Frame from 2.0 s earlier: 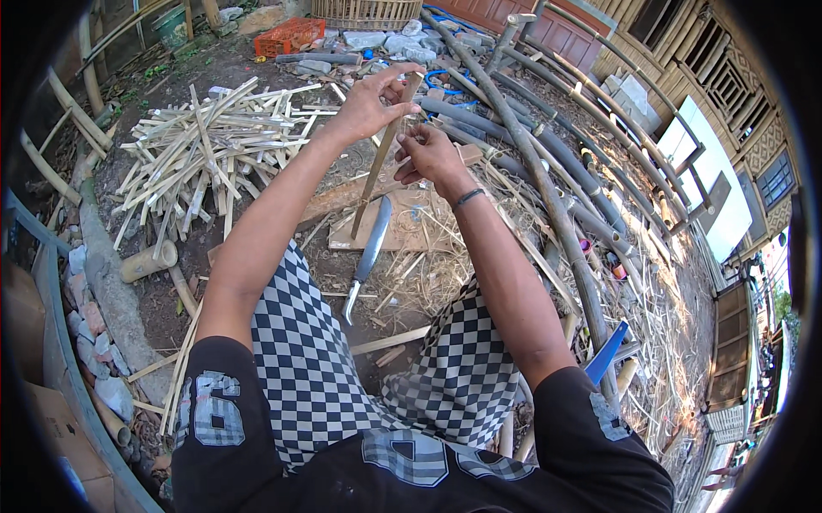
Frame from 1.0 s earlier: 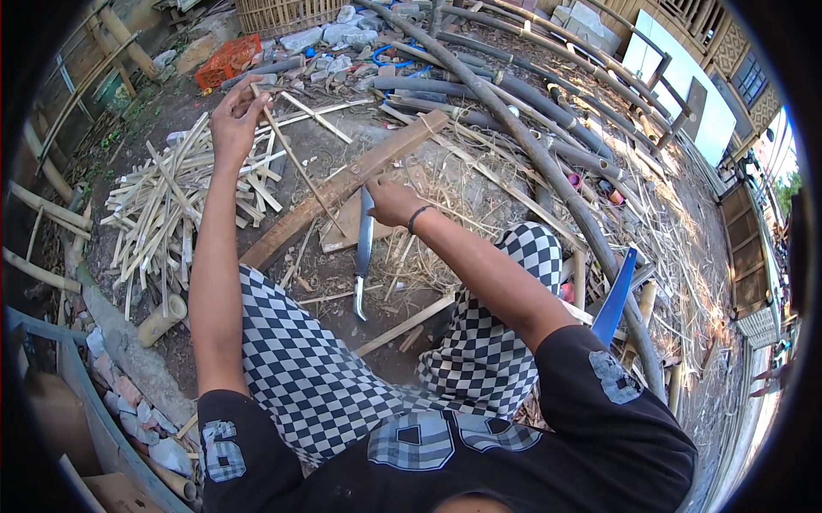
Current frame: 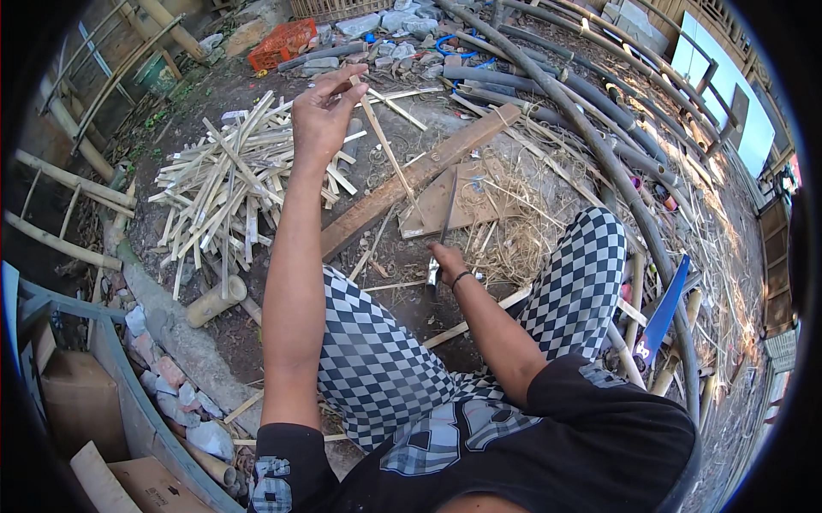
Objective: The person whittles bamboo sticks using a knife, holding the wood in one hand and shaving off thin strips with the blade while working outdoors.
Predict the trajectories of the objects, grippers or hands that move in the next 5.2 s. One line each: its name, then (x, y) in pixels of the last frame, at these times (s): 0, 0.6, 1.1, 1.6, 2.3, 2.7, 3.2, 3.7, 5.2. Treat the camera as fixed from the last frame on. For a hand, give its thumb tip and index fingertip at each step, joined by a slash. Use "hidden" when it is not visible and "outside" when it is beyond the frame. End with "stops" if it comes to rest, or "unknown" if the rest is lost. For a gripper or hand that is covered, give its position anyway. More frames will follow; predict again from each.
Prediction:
flat bamboo strip: (387, 147) (373, 158) (384, 166) (376, 160) (369, 167) (360, 174) (363, 182) (378, 176) (388, 174)
long steel knife: (444, 231) (412, 169) (404, 160) (399, 173) (396, 193) (399, 203) (383, 201) (408, 209) (423, 249)
left hand: (366, 84)/(363, 65) (346, 117)/(340, 102) (370, 119)/(361, 107) (360, 111)/(351, 99) (337, 119)/(330, 108) (313, 134)/(305, 124) (300, 136)/(292, 127) (322, 127)/(315, 117) (339, 122)/(333, 110)
right hand: (427, 240)/(429, 248) (409, 191)/(410, 184) (405, 192)/(412, 179) (397, 190)/(402, 182) (400, 216)/(402, 207) (399, 231)/(399, 217) (382, 234)/(384, 220) (402, 234)/(406, 225) (414, 272)/(420, 268)

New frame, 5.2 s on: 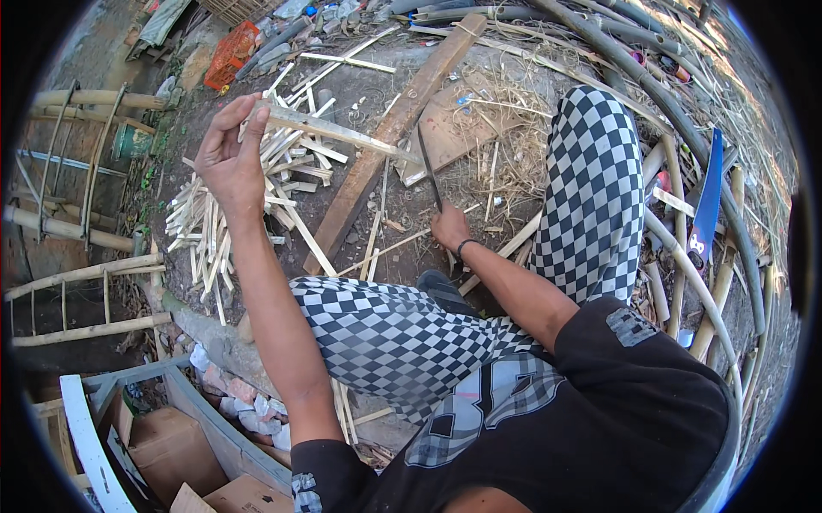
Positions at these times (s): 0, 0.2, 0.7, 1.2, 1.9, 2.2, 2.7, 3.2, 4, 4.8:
flat bamboo strip: (340, 133) (350, 123) (355, 124) (334, 121) (340, 128) (342, 127) (343, 128) (348, 137) (339, 118) (339, 122)
long steel knife: (434, 187) (433, 159) (381, 130) (360, 126) (396, 136) (403, 141) (405, 143) (366, 147) (420, 147) (410, 153)
left hand: (264, 109)/(253, 100) (278, 97)/(269, 88) (295, 91)/(288, 79) (285, 103)/(277, 90) (279, 105)/(270, 96) (275, 99)/(265, 88) (272, 107)/(262, 98) (265, 119)/(255, 111) (283, 98)/(271, 80) (293, 102)/(286, 82)
right hand: (436, 212)/(442, 206) (430, 172)/(436, 173) (396, 149)/(401, 147) (374, 155)/(382, 155) (406, 156)/(407, 149) (411, 156)/(414, 152) (415, 158)/(418, 155) (389, 171)/(388, 163) (428, 166)/(431, 163) (426, 176)/(427, 168)

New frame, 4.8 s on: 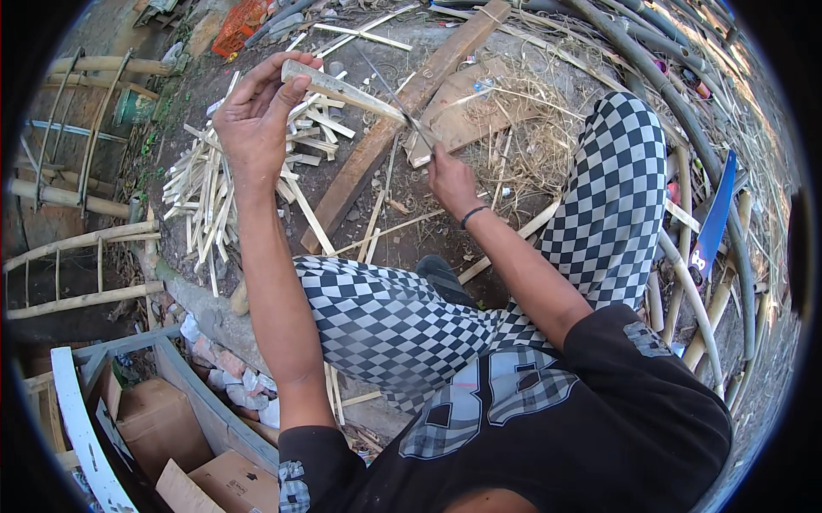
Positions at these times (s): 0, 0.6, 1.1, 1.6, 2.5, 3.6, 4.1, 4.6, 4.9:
flat bamboo strip: (353, 96) (327, 114) (349, 124) (352, 132) (356, 130) (352, 131) (351, 130) (348, 129) (339, 131)
long steel knife: (421, 135) (429, 147) (356, 138) (337, 138) (341, 133) (360, 131) (410, 140) (420, 145) (355, 142)
left hand: (304, 71)/(298, 49) (241, 102)/(230, 90) (273, 131)/(257, 113) (282, 140)/(264, 120) (284, 138)/(267, 117) (273, 137)/(258, 118) (270, 128)/(253, 112) (262, 133)/(247, 120) (256, 131)/(243, 120)
right hand: (436, 160)/(437, 152) (432, 165)/(437, 166) (372, 163)/(378, 158) (365, 164)/(371, 166) (372, 161)/(378, 167) (386, 157)/(389, 160) (415, 160)/(416, 158) (427, 165)/(428, 159) (383, 171)/(380, 157)

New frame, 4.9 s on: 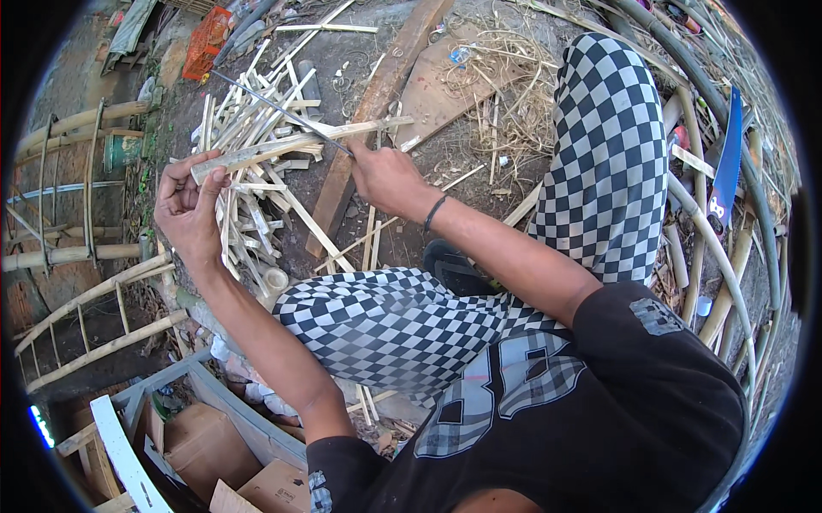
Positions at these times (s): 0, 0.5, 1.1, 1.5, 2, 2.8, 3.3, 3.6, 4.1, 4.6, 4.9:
flat bamboo strip: (303, 140) (303, 136) (296, 121) (296, 120) (298, 124) (311, 125) (310, 136) (308, 131) (301, 135) (306, 122) (302, 124)
long steel knife: (331, 141) (355, 143) (385, 136) (362, 111) (316, 109) (378, 115) (378, 129) (397, 124) (386, 125) (399, 122) (346, 125)
left hand: (219, 163)/(204, 155) (214, 156)/(201, 148) (207, 140)/(198, 126) (218, 141)/(201, 123) (230, 146)/(217, 127) (246, 142)/(238, 123) (234, 167)/(228, 151) (220, 167)/(210, 153) (209, 179)/(198, 165) (228, 149)/(218, 134) (217, 154)/(212, 140)
right hand: (365, 165)/(361, 150) (383, 164)/(383, 153) (397, 155)/(403, 154) (375, 125)/(386, 134) (343, 131)/(360, 137) (398, 132)/(408, 141) (393, 146)/(400, 153) (401, 140)/(408, 148) (401, 142)/(408, 144) (418, 141)/(424, 144) (372, 144)/(383, 145)

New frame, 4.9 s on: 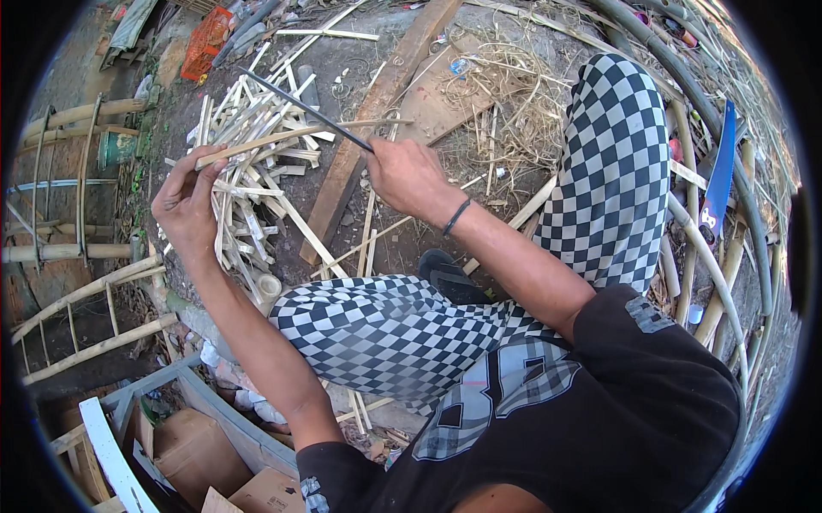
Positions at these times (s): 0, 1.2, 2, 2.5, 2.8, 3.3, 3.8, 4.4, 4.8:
flat bamboo strip: (303, 131) (305, 127) (314, 117) (315, 115) (310, 125) (305, 127) (309, 121) (313, 120) (306, 118)
long steel knife: (347, 133) (445, 152) (374, 122) (400, 123) (365, 133) (371, 136) (393, 142) (441, 149) (408, 134)
left hand: (216, 158)/(210, 143) (216, 151)/(210, 137) (225, 145)/(218, 130) (217, 143)/(209, 131) (216, 153)/(208, 143) (209, 155)/(202, 147) (214, 143)/(208, 134) (221, 113)/(209, 106) (227, 116)/(212, 110)
right hand: (372, 153)/(383, 155) (453, 173)/(455, 170) (394, 147)/(395, 145) (411, 147)/(415, 146) (391, 157)/(391, 153) (397, 164)/(398, 160) (413, 164)/(414, 155) (437, 159)/(443, 162) (408, 144)/(416, 151)

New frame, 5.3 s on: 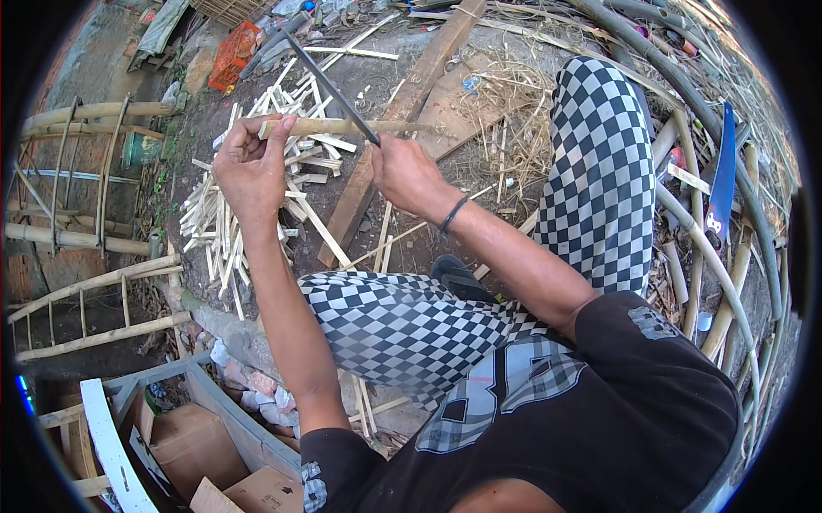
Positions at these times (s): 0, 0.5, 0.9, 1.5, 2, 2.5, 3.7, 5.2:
flat bamboo strip: (344, 126) (348, 128) (342, 133) (331, 140) (327, 145) (332, 140) stops
long steel knife: (361, 126) (340, 125) (395, 134) (352, 139) (375, 142) (407, 150) (375, 147) (441, 161)
left hand: (287, 115)/(279, 120) (288, 116)/(281, 122) (279, 131)/(271, 135) (258, 146)/(252, 148) (247, 159)/(242, 161) (250, 153)/(246, 155) (273, 157)/(270, 145) (264, 149)/(264, 142)
right hand: (373, 147)/(383, 149) (361, 149)/(371, 157) (402, 146)/(406, 152) (379, 155)/(384, 157) (397, 159)/(401, 159) (420, 160)/(422, 158) (388, 165)/(394, 167) (443, 175)/(449, 176)

